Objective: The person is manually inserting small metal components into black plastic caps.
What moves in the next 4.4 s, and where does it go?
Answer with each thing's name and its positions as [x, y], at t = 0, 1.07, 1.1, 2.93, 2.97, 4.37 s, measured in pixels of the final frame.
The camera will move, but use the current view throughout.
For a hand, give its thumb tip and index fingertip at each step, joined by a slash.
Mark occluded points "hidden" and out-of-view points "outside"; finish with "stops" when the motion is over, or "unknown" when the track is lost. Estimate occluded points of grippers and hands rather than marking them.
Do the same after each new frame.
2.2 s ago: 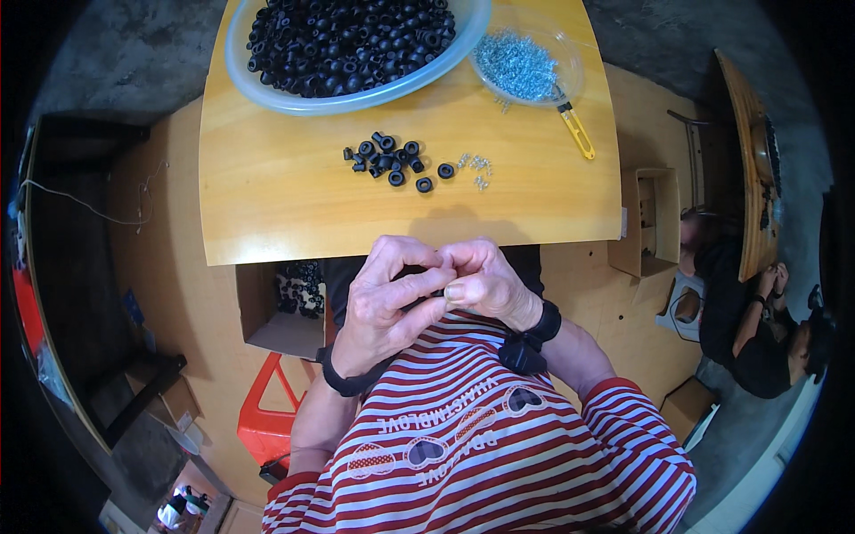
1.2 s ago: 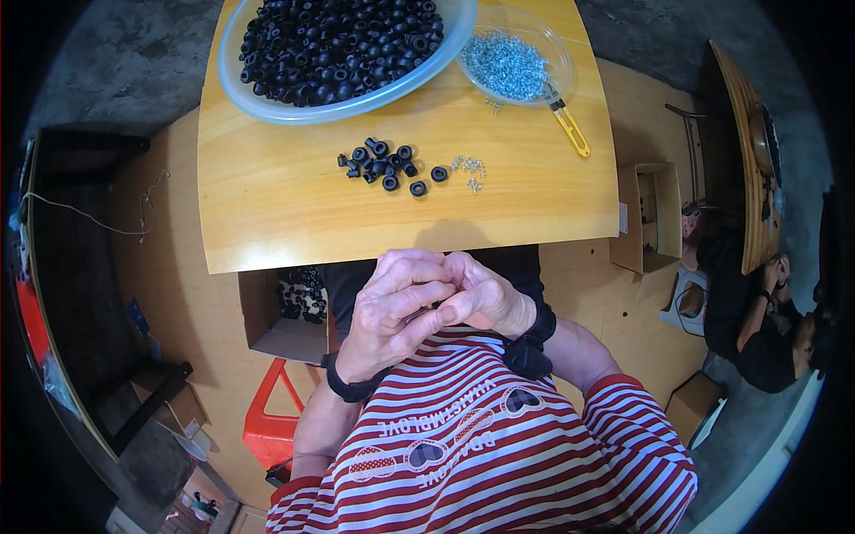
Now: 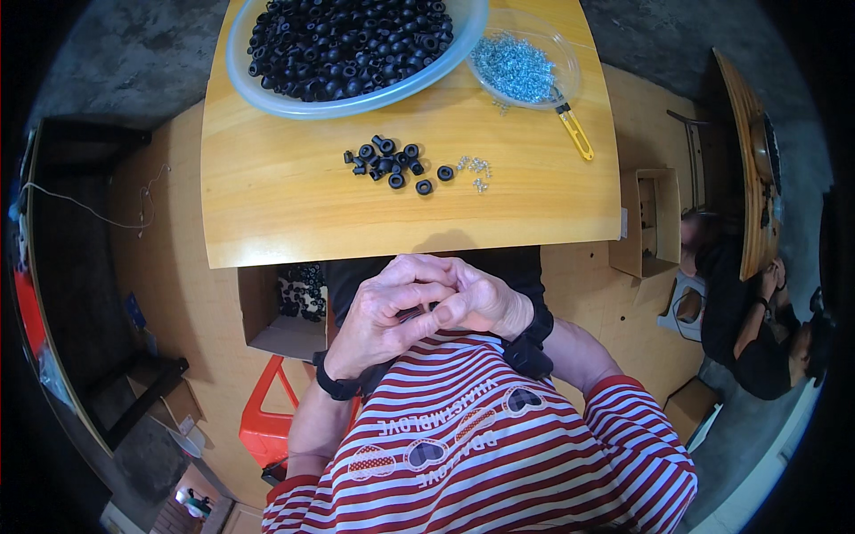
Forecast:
round black plastic cap: [425, 187] [425, 187] [425, 187] [421, 258] stops
left hand: [452, 323]/[452, 303] [291, 293]/[273, 275] [300, 288]/[283, 270] [417, 270]/[416, 245] [417, 270]/[416, 246] [424, 269]/[420, 237]
right hand: [433, 316]/[401, 287] [464, 221]/[471, 222] [463, 217]/[470, 215] [433, 267]/[425, 249] [433, 267]/[425, 249] [474, 229]/[472, 222]

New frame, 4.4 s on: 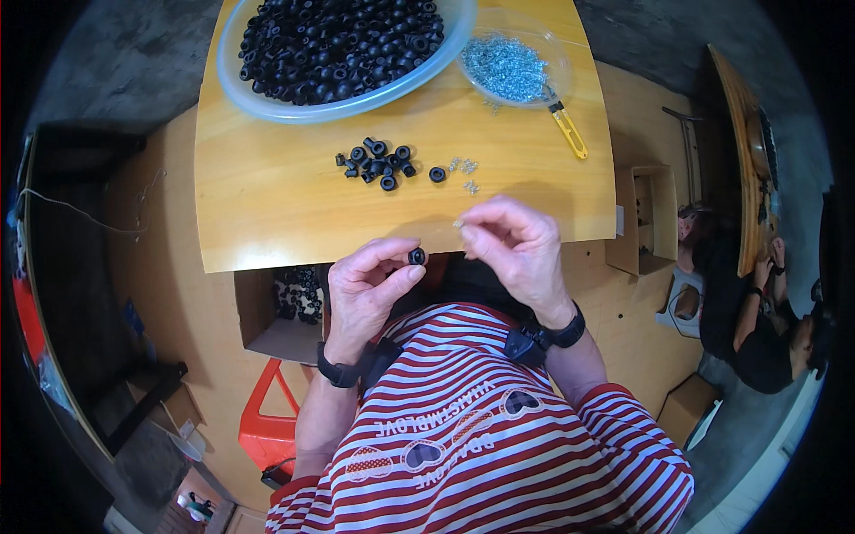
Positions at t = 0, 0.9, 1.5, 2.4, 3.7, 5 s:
round black plastic cap: [417, 256] [417, 268] [417, 275] [378, 257] [412, 261] [417, 264]
small black plastic plunger: [369, 176] [369, 176] [369, 176] hidden [433, 248] [428, 264]
small metal spring: [458, 224] [423, 264] [407, 260] [382, 254] [412, 257] hidden
left hand: [418, 272]/[413, 240] [423, 279]/[418, 255] [427, 288]/[419, 259] [389, 271]/[374, 246] [418, 280]/[409, 250] [421, 280]/[414, 253]
right hand: [467, 231]/[465, 224] [431, 268]/[433, 262] [425, 263]/[421, 274] [382, 192]/[370, 173] [446, 249]/[431, 236] [438, 266]/[429, 256]

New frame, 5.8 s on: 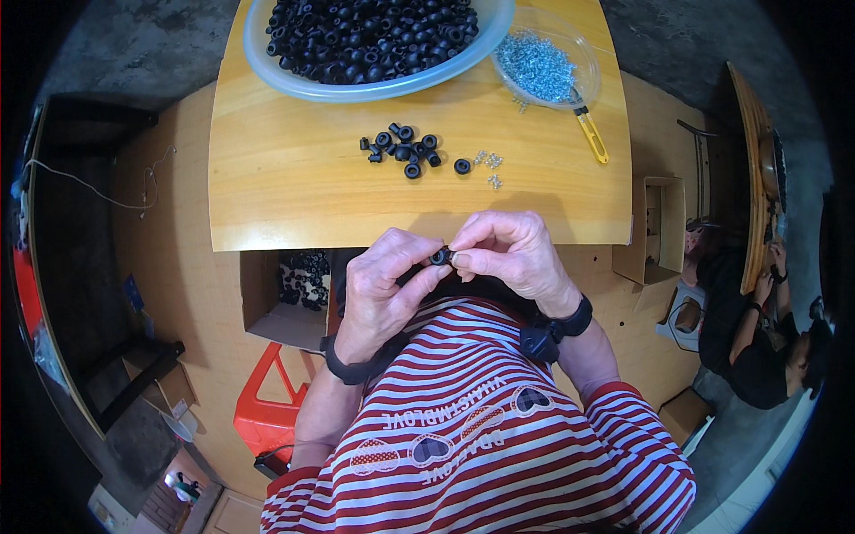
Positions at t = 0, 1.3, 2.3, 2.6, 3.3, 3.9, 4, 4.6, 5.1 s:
round black plastic cap: [440, 256] [445, 266] [458, 288] [443, 281] hidden hidden hidden hidden [431, 257]
left hand: [443, 271]/[441, 245] [449, 279]/[447, 252] [463, 304]/[463, 270] [455, 303]/[452, 266] [463, 314]/[460, 287] [455, 314]/[452, 291] [453, 316]/[453, 293] [443, 280]/[441, 253] [431, 270]/[428, 249]
right hand: [459, 257]/[454, 251] [461, 266]/[457, 259] [463, 291]/[450, 283] [451, 278]/[448, 281] [453, 312]/[418, 294] [438, 311]/[413, 299] [437, 308]/[411, 298] [442, 263]/[440, 269] [456, 243]/[451, 238]

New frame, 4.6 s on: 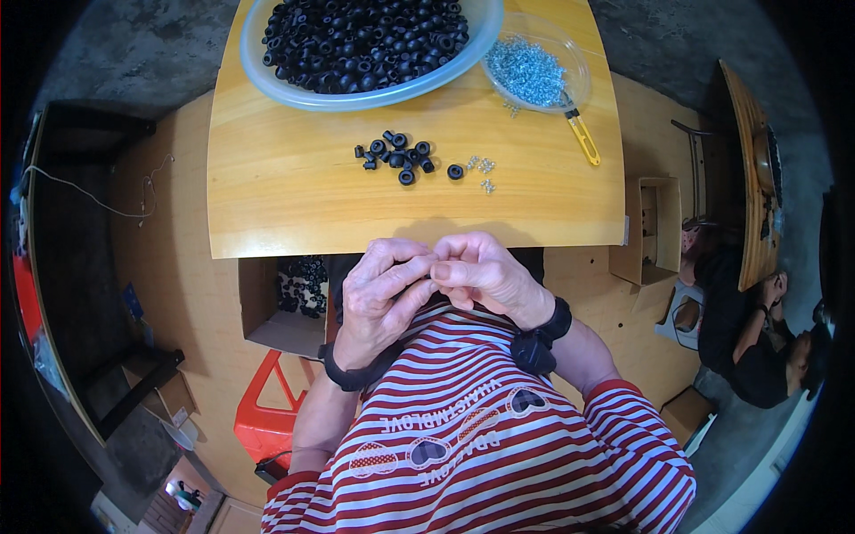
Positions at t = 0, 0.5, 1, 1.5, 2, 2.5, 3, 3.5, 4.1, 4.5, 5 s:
small black plastic plunger: hidden [443, 248] [437, 255] [433, 253] [432, 255] [434, 255] [436, 256] [436, 261] [440, 269] stops
left hand: [438, 283]/[436, 257] [426, 274]/[423, 253] [418, 267]/[418, 250] [415, 269]/[418, 245] [421, 273]/[416, 241] [422, 274]/[416, 241] [426, 276]/[419, 247] [432, 275]/[424, 248] [438, 283]/[433, 254] stops
right hand: [437, 266]/[435, 272] [450, 247]/[445, 242] [446, 256]/[435, 249] [444, 255]/[435, 244] [443, 262]/[433, 245] [444, 259]/[434, 249] [447, 261]/[440, 251] [446, 264]/[442, 254] [452, 273]/[447, 261] stops

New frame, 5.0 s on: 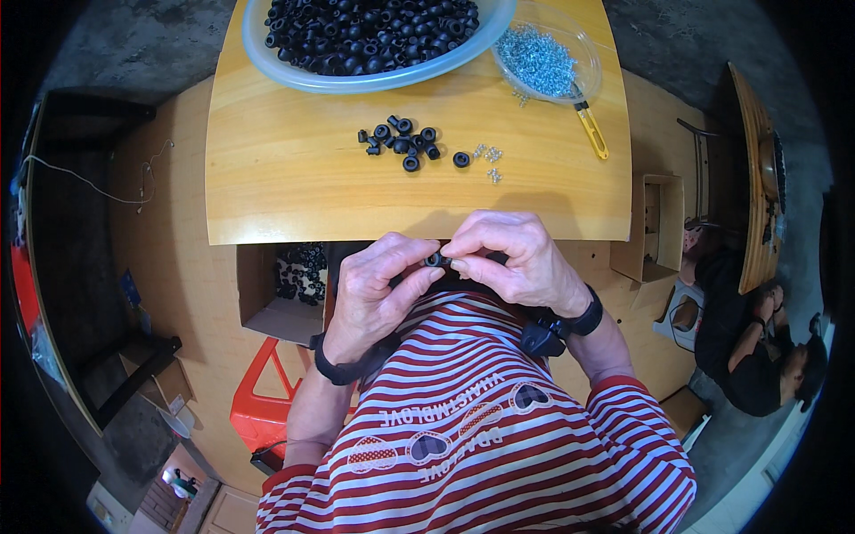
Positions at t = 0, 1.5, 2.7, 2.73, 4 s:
left hand: [438, 274]/[439, 244] [453, 299]/[451, 272] [448, 303]/[445, 277] [448, 303]/[445, 278] [439, 318]/[442, 304]
right hand: [459, 263]/[452, 253] [451, 279]/[434, 288] [434, 299]/[398, 285] [433, 299]/[402, 288] [431, 309]/[426, 300]

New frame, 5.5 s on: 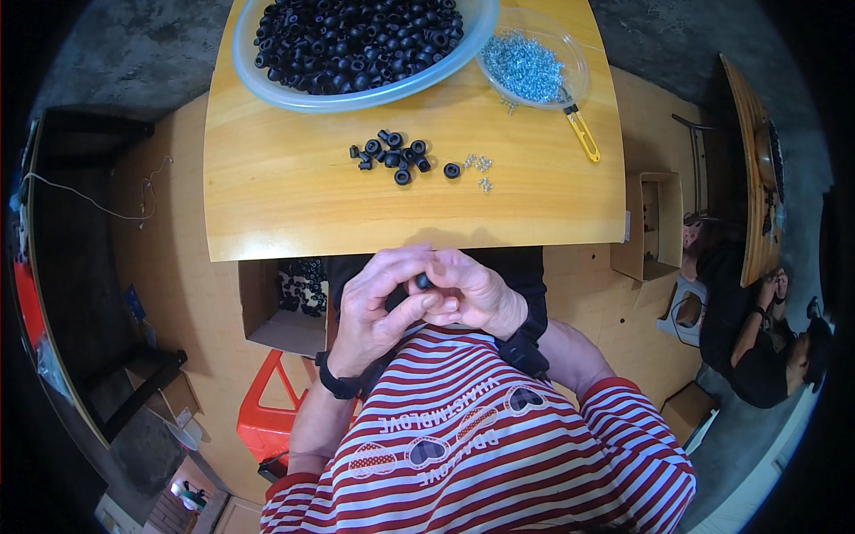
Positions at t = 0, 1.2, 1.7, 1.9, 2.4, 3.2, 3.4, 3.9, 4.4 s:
round black plastic cap: [423, 280] [416, 285] [416, 288] [414, 286] [413, 282] [416, 282] [427, 287] [343, 290] [291, 291]
left hand: [437, 296]/[434, 273] [404, 289]/[414, 274] [410, 292]/[417, 270] [411, 291]/[416, 269] [412, 291]/[413, 266] [424, 299]/[418, 267] [433, 304]/[430, 271] [432, 306]/[430, 279] [301, 297]/[287, 285]
right hand: [435, 267]/[421, 285] [433, 288]/[414, 270] [433, 286]/[428, 279] [427, 286]/[427, 280] [427, 282]/[427, 274] [447, 257]/[420, 264] [436, 286]/[417, 286] [420, 293]/[400, 292] [441, 250]/[440, 250]

